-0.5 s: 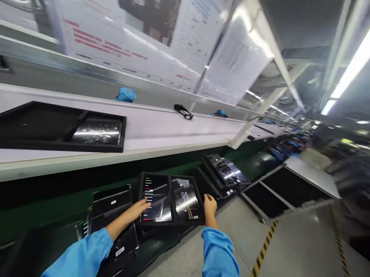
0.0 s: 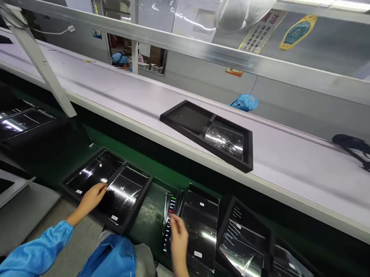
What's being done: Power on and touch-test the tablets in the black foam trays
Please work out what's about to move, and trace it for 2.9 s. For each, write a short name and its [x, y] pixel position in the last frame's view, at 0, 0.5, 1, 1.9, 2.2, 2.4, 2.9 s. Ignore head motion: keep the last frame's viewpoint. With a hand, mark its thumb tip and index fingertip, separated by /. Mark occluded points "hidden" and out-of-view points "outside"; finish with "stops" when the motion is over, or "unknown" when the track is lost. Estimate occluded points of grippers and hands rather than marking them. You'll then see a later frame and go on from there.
black foam tray with two tablets: [108, 189] [105, 177] stops
left hand: [107, 187]/[110, 186] [120, 164]/[127, 162] [121, 162]/[126, 163] [117, 162]/[123, 165] [116, 162]/[122, 166] [117, 162]/[123, 166] [88, 158]/[90, 152]
right hand: [173, 221]/[170, 219] [142, 184]/[148, 182] stops

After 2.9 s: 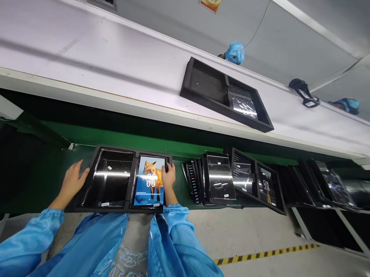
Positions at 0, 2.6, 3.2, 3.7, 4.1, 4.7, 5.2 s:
black foam tray with two tablets: [132, 180] [240, 193] [267, 194] [263, 182] stops
black foam tray: hidden hidden [163, 190] [140, 185] [136, 180] [130, 179] [129, 180]
tablet in plastic film: hidden hidden [153, 188] [121, 179] [119, 178] [114, 178] [108, 181]
left hand: [88, 169]/[83, 161] [215, 184]/[211, 182] [199, 197]/[198, 192] [130, 168]/[130, 162] [131, 162]/[130, 154] [123, 155]/[124, 156] [116, 165]/[118, 162]
right hand: [164, 167]/[166, 163] [294, 216]/[290, 211] [297, 198]/[290, 196] [184, 180]/[180, 177] [162, 173]/[163, 166] [152, 157]/[155, 157] [157, 165]/[159, 164]

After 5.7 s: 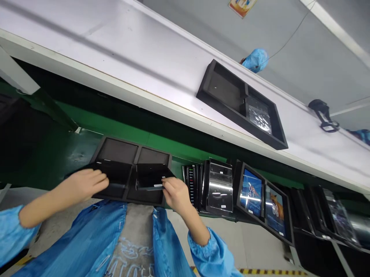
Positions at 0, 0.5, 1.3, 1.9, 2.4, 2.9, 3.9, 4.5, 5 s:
black foam tray: [133, 171] [133, 171] [133, 165] [136, 162] [132, 161] [133, 164] [131, 169] stops
tablet in plastic film: [107, 179] [104, 186] [113, 164] [114, 165] [114, 165] stops
tablet in plastic film: [154, 176] [145, 185] [149, 174] stops
right hand: [164, 188]/[159, 190] [146, 212]/[145, 208] [144, 195]/[147, 190] [162, 171]/[164, 167] [162, 165]/[166, 162] [161, 164]/[165, 161] stops

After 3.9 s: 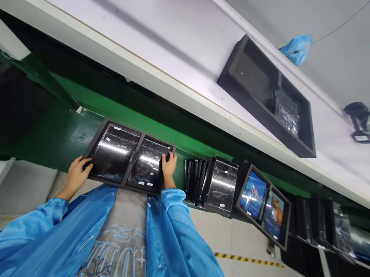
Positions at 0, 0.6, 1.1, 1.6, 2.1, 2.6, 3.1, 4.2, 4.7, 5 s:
black foam tray: [132, 159] [131, 161] [130, 161] [131, 161] [131, 162] [127, 163] [129, 167] [140, 172] [140, 175] [138, 175]
left hand: [91, 163]/[90, 160] [90, 164]/[93, 161] [90, 166]/[92, 162] [90, 166]/[92, 162] [90, 165]/[93, 161] [90, 166]/[95, 160] [87, 168]/[95, 161] stops

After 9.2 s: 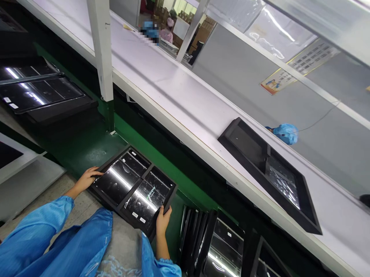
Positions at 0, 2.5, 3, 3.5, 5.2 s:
black foam tray: [135, 188] outside outside stops
tablet in plastic film: [121, 176] outside outside outside [253, 153]
tablet in plastic film: [149, 199] outside outside stops
left hand: [94, 179]/[102, 174] outside unknown
right hand: [164, 206]/[168, 204] outside outside outside [288, 151]/[281, 151]

